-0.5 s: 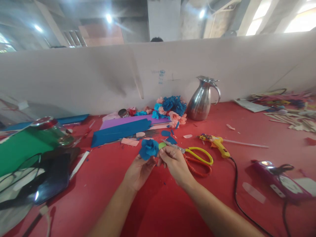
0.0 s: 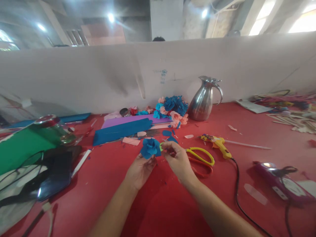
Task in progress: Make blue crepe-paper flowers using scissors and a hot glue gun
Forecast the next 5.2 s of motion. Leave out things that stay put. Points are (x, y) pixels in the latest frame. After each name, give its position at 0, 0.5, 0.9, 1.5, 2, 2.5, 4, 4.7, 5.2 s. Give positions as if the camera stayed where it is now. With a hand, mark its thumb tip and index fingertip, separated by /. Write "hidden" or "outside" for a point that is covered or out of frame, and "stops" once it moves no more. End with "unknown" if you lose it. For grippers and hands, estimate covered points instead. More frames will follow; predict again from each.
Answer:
blue crepe-paper flower: (151, 148) (151, 149) (152, 149) (151, 152) (157, 146) (155, 150) (154, 150) (154, 153) (156, 154)
left hand: (153, 154)/(150, 153) (153, 154)/(152, 145) (155, 156)/(152, 152) (155, 159)/(154, 149) (157, 157)/(154, 153) (156, 157)/(154, 153) (158, 158)/(154, 155) (156, 158)/(153, 157) (157, 157)/(157, 161)
right hand: (162, 150)/(161, 149) (155, 153)/(151, 154) (156, 155)/(152, 157) (153, 157)/(150, 162) (158, 154)/(158, 162) (159, 154)/(159, 162) (161, 157)/(156, 161) (159, 161)/(154, 163) (163, 152)/(160, 154)

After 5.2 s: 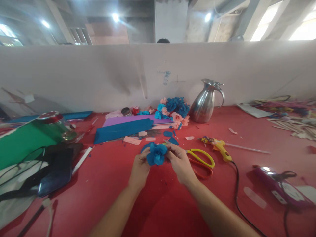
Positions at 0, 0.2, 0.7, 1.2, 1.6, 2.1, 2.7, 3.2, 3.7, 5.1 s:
blue crepe-paper flower: (157, 154) (155, 151) (153, 146) (156, 144) (155, 141) stops
blue crepe-paper petal: hidden hidden hidden hidden (155, 148) (158, 152) (159, 153) (156, 151) (155, 152) (153, 155)
yellow hot glue gun: (219, 145) (219, 145) (219, 145) (219, 145) (219, 145) (219, 145) (219, 145) (216, 142) (214, 138) (170, 149)
left hand: (159, 157)/(158, 161) (160, 157)/(160, 156) (159, 154)/(158, 154) (161, 155)/(160, 158) (159, 153)/(160, 154) (160, 153)/(159, 155) (156, 151)/(157, 155) (154, 149)/(155, 153) (153, 149)/(155, 152) (151, 150)/(151, 157)
right hand: (165, 152)/(161, 154) (167, 145)/(166, 154) (165, 144)/(165, 153) (167, 146)/(168, 150) (164, 148)/(165, 153) (163, 149)/(162, 152) (207, 128)/(205, 134) (216, 142)/(221, 141) (210, 145)/(212, 146) (172, 154)/(174, 156)

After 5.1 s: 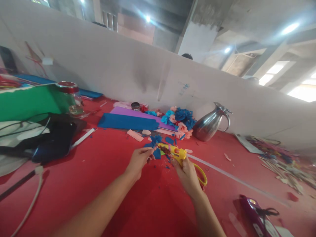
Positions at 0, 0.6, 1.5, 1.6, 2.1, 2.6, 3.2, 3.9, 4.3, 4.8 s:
blue crepe-paper flower: (156, 140) (156, 140) (156, 140) (156, 140) (156, 140) (170, 144) (170, 144) (165, 148) stops
yellow hot glue gun: (178, 153) (175, 154) (176, 154) (181, 152) (216, 161) (216, 164) stops
left hand: (157, 149)/(154, 156) (158, 149)/(154, 157) (157, 149)/(154, 157) (157, 149)/(155, 156) (161, 151)/(161, 155) (167, 157)/(166, 160) (170, 159)/(167, 163) (165, 156)/(163, 156) stops
right hand: (174, 159)/(175, 162) (172, 160)/(173, 164) (173, 160)/(175, 163) (178, 158)/(178, 161) (213, 160)/(215, 165) (166, 154)/(163, 159) (169, 154)/(167, 160) (166, 157)/(165, 161) stops

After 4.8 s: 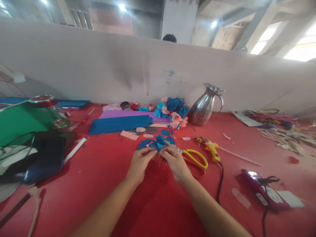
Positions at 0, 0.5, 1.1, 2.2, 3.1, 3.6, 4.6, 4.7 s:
blue crepe-paper flower: (159, 142) (158, 141) (155, 149) (158, 140) (158, 143) (153, 152) (157, 145) (157, 145)
left hand: (159, 152)/(159, 152) (160, 152)/(160, 149) (157, 152)/(158, 152) (161, 153)/(161, 154) (162, 153)/(161, 156) (158, 154)/(156, 159) (159, 155)/(160, 154) (159, 155)/(160, 153)
right hand: (160, 152)/(161, 155) (161, 153)/(160, 156) (162, 154)/(157, 156) (159, 151)/(159, 151) (160, 152)/(159, 152) (163, 155)/(157, 158) (167, 153)/(168, 153) (166, 154)/(168, 152)

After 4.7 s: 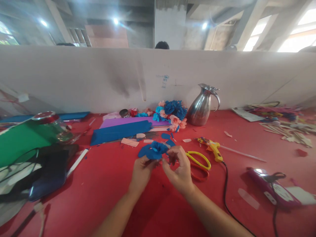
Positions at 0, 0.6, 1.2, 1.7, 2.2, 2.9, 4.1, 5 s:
left hand: (160, 160)/(161, 158) (160, 161)/(162, 158) (161, 161)/(162, 159) (161, 161)/(162, 160) (161, 162)/(162, 161) (161, 161)/(162, 164) (163, 162)/(165, 164) (164, 162)/(165, 163)
right hand: (165, 158)/(167, 157) (163, 159)/(163, 157) (165, 158)/(162, 157) (165, 159)/(161, 157) (166, 159)/(162, 158) (163, 161)/(160, 162) stops

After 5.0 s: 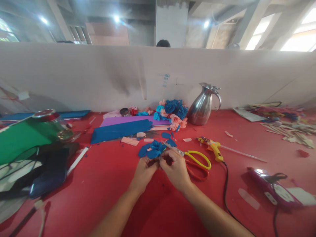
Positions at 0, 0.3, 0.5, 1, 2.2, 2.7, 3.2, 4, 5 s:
blue crepe-paper flower: (157, 149) (157, 149) (156, 149) (156, 149) (157, 148) (156, 148) (154, 153) (153, 157) (133, 144)
left hand: (164, 161)/(165, 162) (161, 159)/(161, 166) (159, 158)/(158, 165) (157, 156)/(158, 163) (158, 158)/(159, 163) (159, 157)/(160, 157) (160, 156)/(158, 156) (159, 159)/(158, 160) (143, 146)/(140, 149)

